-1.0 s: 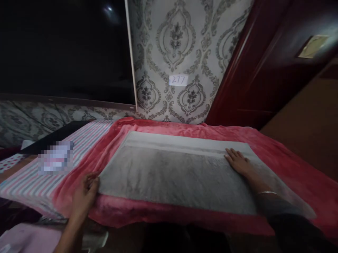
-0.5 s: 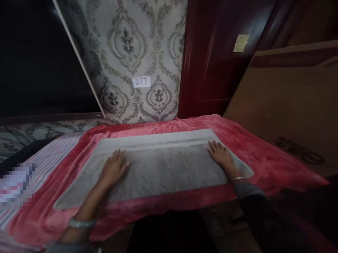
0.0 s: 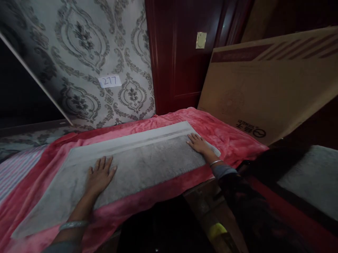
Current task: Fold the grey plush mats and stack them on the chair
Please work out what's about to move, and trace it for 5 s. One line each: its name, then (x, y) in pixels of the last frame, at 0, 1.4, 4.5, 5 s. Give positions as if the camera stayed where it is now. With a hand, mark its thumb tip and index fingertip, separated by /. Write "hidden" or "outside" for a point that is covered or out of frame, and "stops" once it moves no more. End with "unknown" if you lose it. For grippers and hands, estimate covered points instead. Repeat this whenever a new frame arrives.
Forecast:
left hand: (114, 167)/(111, 158) (112, 167)/(110, 158) (81, 217)/(92, 192) (86, 197)/(92, 183)
right hand: (188, 142)/(189, 135) (210, 144)/(214, 151) (209, 145)/(211, 150) (205, 144)/(209, 148)

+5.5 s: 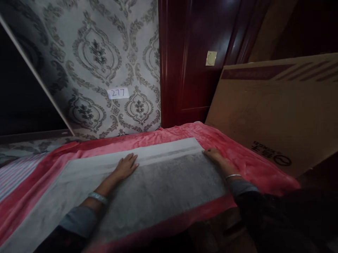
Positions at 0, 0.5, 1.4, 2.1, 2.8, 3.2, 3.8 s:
left hand: (137, 165)/(136, 158) (137, 161)/(136, 154) (137, 161)/(136, 155) (140, 163)/(142, 156) (142, 166)/(145, 157) (142, 165)/(145, 157) (160, 177)/(162, 165)
right hand: (203, 151)/(205, 155) (196, 143)/(196, 146) (198, 144)/(198, 147) (202, 148)/(204, 153) (184, 153)/(185, 146) unknown

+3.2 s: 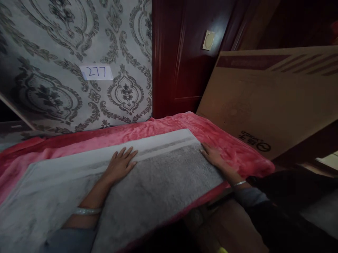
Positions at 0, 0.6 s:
left hand: (135, 162)/(136, 152) (156, 172)/(157, 160)

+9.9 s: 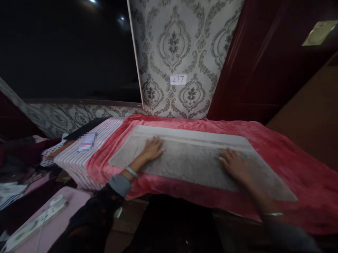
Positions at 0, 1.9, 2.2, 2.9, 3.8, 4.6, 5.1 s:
grey plush mat with white stripes: (191, 155) (183, 152) (204, 156) (200, 157) (204, 157) stops
left hand: (163, 150)/(161, 141) (146, 125)/(142, 125) (188, 137)/(188, 131) (162, 145)/(162, 141) (164, 150)/(166, 143) (167, 139)/(165, 133) (168, 135)/(167, 129)

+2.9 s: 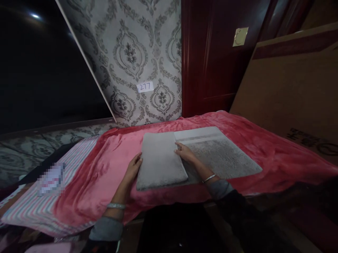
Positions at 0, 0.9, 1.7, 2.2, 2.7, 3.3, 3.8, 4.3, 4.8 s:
grey plush mat with white stripes: (182, 157) (186, 157) (189, 157) (187, 157) (187, 157) (189, 156) (188, 155) (188, 158) (185, 155)
left hand: (142, 158)/(142, 153) (147, 162)/(147, 153) (148, 149)/(145, 144) (148, 144)/(146, 138) (150, 142)/(149, 136) (152, 163)/(144, 152) (147, 167)/(142, 160) (144, 190)/(149, 172) (139, 189)/(145, 179)
right hand: (174, 152)/(172, 144) (183, 151)/(178, 144) (180, 145)/(178, 140) (178, 145)/(177, 139) (179, 145)/(177, 139) (180, 145)/(179, 139) (181, 153)/(182, 143) (183, 156)/(182, 149) (183, 156)/(182, 149)

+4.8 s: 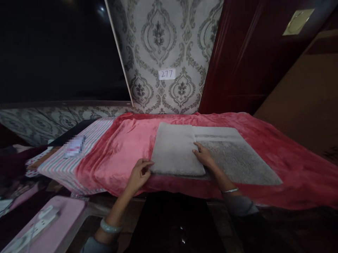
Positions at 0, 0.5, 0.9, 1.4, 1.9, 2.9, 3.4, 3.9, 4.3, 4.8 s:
grey plush mat with white stripes: (201, 151) (201, 151) (201, 151) (201, 151) (201, 151) (201, 151) (198, 150) (191, 147) (186, 145) (188, 147)
left hand: (148, 170)/(155, 163) (160, 167)/(163, 158) (170, 144)/(168, 134) (170, 145)/(169, 136) (171, 135)/(169, 129) (200, 169)/(199, 155) (201, 170)/(199, 156) (200, 166)/(200, 154) (181, 140)/(184, 141) unknown
right hand: (194, 150)/(193, 143) (193, 151)/(192, 147) (175, 157)/(175, 147) (176, 141)/(179, 133) (176, 140)/(179, 132) (248, 155)/(253, 152) (268, 160)/(265, 160) unknown

